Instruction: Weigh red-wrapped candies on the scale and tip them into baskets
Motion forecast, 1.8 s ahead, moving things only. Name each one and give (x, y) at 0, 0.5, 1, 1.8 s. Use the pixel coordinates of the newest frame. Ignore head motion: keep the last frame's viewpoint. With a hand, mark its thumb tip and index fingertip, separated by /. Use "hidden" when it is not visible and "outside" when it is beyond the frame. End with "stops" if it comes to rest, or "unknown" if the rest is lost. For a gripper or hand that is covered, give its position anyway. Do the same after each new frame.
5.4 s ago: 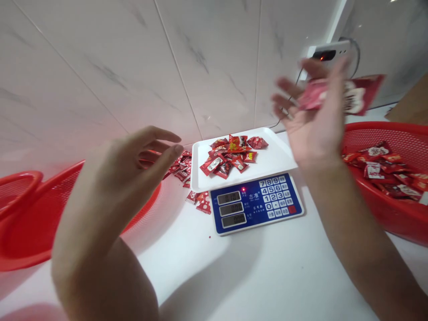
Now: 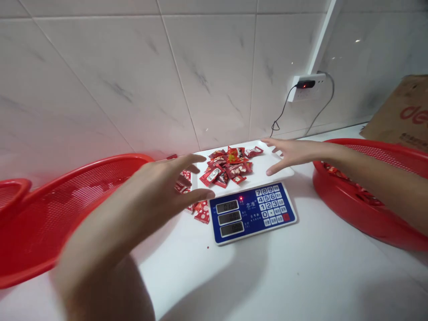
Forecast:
bunch of red-wrapped candies: (229, 166) (225, 166) (226, 161) (220, 162)
right hand: (264, 173)/(256, 144) (236, 191)/(222, 146) (228, 178)/(220, 158) (223, 175)/(214, 159)

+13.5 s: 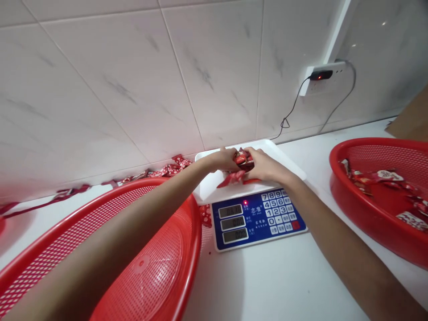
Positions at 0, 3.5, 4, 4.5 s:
bunch of red-wrapped candies: (242, 162) outside stops
right hand: (239, 180)/(240, 156) (275, 166)/(257, 152) unknown

